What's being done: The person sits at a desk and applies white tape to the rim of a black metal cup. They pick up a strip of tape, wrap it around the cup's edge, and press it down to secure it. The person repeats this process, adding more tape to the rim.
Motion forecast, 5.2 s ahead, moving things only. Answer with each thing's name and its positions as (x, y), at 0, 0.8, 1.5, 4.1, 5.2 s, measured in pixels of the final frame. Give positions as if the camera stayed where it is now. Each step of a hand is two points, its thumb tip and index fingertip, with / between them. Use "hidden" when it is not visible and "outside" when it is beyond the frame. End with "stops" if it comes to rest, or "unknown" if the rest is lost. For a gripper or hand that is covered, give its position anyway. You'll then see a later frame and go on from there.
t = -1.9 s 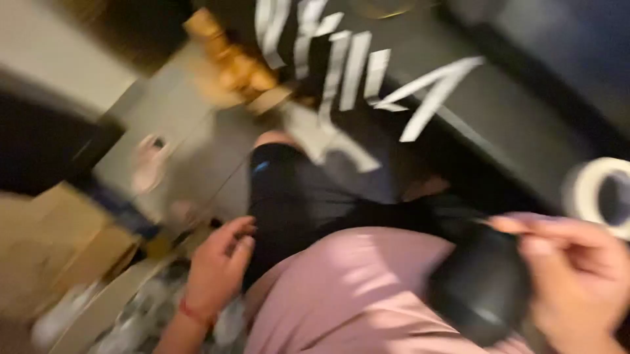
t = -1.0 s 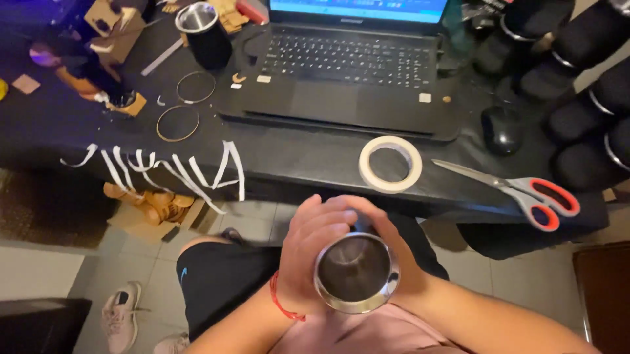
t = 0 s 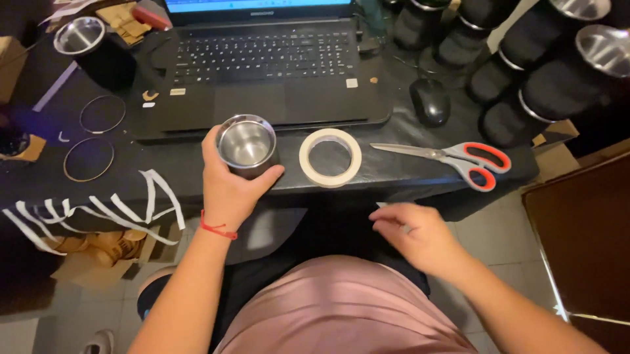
black metal cup with steel rim: (248, 148) (255, 152) (255, 152) (325, 122) (241, 153)
thin gold metal ring: (89, 159) (89, 159) (92, 156) (260, 151) (86, 162)
left hand: (281, 169)/(223, 124) (110, 222)/(115, 199) (104, 171)/(61, 145) (262, 185)/(247, 133) (248, 214)/(228, 179)
right hand: (379, 222)/(371, 216) (361, 244)/(350, 236) (350, 254)/(337, 244) (331, 158)/(337, 83) (246, 179)/(221, 130)

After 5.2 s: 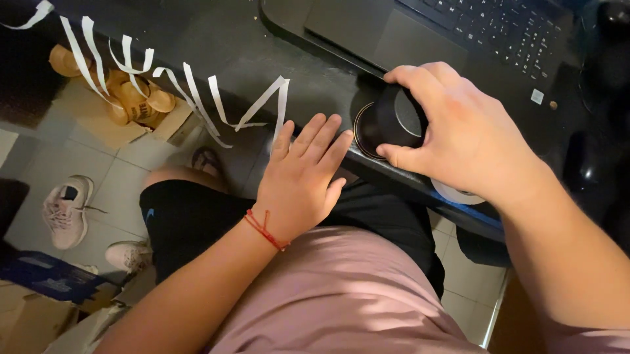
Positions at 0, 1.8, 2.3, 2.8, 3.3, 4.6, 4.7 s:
black metal cup with steel rim: (392, 120) hidden hidden (405, 118) (402, 119) (434, 109) (458, 111)
thin metal ring with white taped joint: hidden outside (399, 137) (389, 131) (389, 131) (397, 121) (420, 118)
left hand: (340, 180)/(350, 136) outside (372, 149)/(374, 157) (348, 161)/(354, 149) (345, 165)/(354, 149) (355, 169)/(355, 123) (370, 172)/(365, 117)

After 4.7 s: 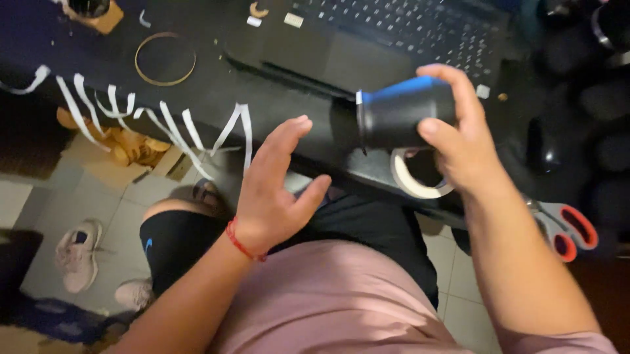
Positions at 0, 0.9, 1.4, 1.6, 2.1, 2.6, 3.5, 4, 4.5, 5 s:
black metal cup with steel rim: (406, 114) (452, 157) (451, 162) (450, 164) (450, 166) (448, 167) (495, 159) (491, 165) (360, 129) (343, 124)
thin metal ring with white taped joint: (361, 123) (441, 158) (445, 163) (443, 166) (439, 168) (435, 167) (335, 143) (342, 137) (339, 141) (339, 141)
left hand: (324, 175)/(308, 127) (457, 216)/(452, 79) (471, 227)/(448, 102) (468, 227)/(449, 107) (459, 224)/(443, 110) (453, 218)/(438, 113) (343, 177)/(339, 114) (338, 168)/(328, 107) (321, 175)/(312, 124) (313, 175)/(314, 130)
right hand: (423, 125)/(420, 75) (518, 142)/(438, 111) (513, 146)/(435, 137) (511, 146)/(434, 132) (518, 152)/(436, 124) (517, 158)/(439, 125) (534, 186)/(517, 124) (498, 192)/(531, 122) (355, 159)/(363, 94) (335, 151)/(343, 93)

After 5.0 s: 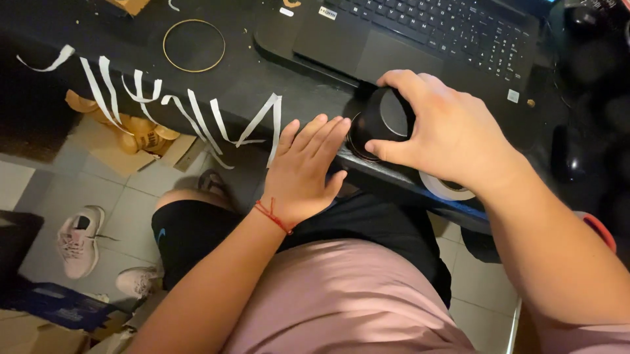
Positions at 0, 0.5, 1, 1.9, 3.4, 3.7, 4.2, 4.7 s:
black metal cup with steel rim: (382, 120) (380, 123) (382, 126) (483, 139) (403, 128) (395, 111) stops
thin metal ring with white taped joint: (372, 136) (372, 136) (372, 136) (439, 132) (233, 72) (240, 76) stops
left hand: (340, 170)/(347, 125) (341, 167)/(347, 124) (340, 169)/(347, 123) (454, 207)/(447, 92) (249, 105)/(243, 37) (238, 100)/(238, 50) (228, 155)/(234, 145) (160, 158)/(159, 140)
right hand: (373, 147)/(383, 88) (371, 150)/(381, 89) (377, 158)/(372, 86) (537, 145)/(481, 112) (368, 169)/(410, 104) (365, 150)/(408, 90) (423, 201)/(440, 177) (395, 236)/(388, 229)

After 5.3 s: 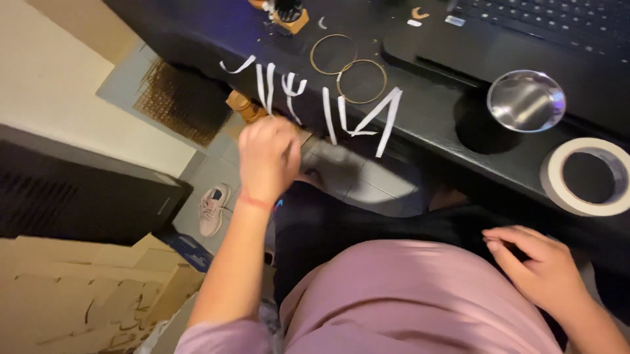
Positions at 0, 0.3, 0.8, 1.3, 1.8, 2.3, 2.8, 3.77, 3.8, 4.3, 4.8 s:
black metal cup with steel rim: (517, 108) (517, 108) (506, 112) (493, 251) (488, 244) (486, 250) (484, 260) (482, 278) (480, 277) (477, 285) (474, 286)
strip of white tape: (365, 178) (403, 229) (582, 300) outside (589, 350) (579, 345) (579, 347) (503, 279) (500, 278) (509, 279) (495, 286)
left hand: (296, 142)/(294, 147) (398, 216)/(399, 221) (510, 148)/(480, 77) (517, 243)/(507, 180) (519, 244)/(496, 171) (528, 252)/(493, 191) (513, 246)/(495, 216) (490, 265)/(513, 210) (492, 266)/(509, 210) (478, 258)/(498, 213) (473, 258)/(507, 222)
right hand: (490, 246)/(482, 237) (436, 246)/(433, 206) (611, 222)/(584, 235) (566, 249)/(553, 270) (532, 235)/(536, 266) (526, 238)/(531, 270) (523, 245)/(550, 287) (514, 280)/(571, 326) (512, 278)/(566, 324) (535, 283)/(545, 323) (512, 289)/(548, 328)

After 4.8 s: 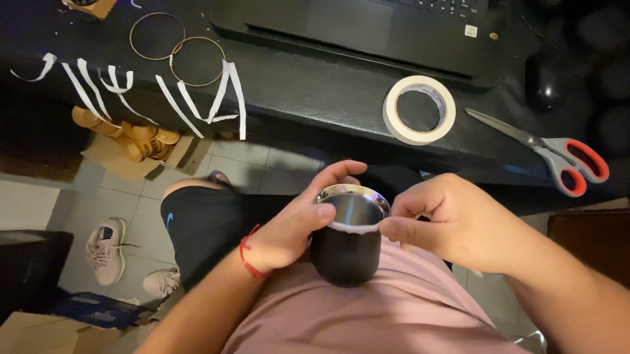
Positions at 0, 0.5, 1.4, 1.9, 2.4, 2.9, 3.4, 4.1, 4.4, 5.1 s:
black metal cup with steel rim: (348, 236) (344, 239) (341, 240) (348, 240) (354, 248) (357, 250) (358, 244) (378, 205) (382, 214) (362, 255)
strip of white tape: (368, 229) (367, 222) (361, 224) (362, 223) (364, 228) (366, 225) (375, 219) (390, 175) (386, 187) (364, 235)
left hand: (332, 211)/(363, 167) (325, 210)/(353, 164) (326, 215)/(346, 158) (321, 200)/(366, 153) (312, 180)/(365, 177) (329, 201)/(374, 176) (313, 180)/(380, 157) (353, 161)/(381, 104) (352, 171)/(392, 108) (314, 188)/(404, 119)
right hand: (378, 227)/(410, 250) (383, 217)/(399, 249) (375, 222)/(392, 227) (388, 214)/(400, 219) (393, 229)/(386, 227) (401, 217)/(380, 174) (404, 213)/(395, 216) (432, 161)/(417, 96) (422, 171)/(404, 107) (416, 213)/(418, 180)

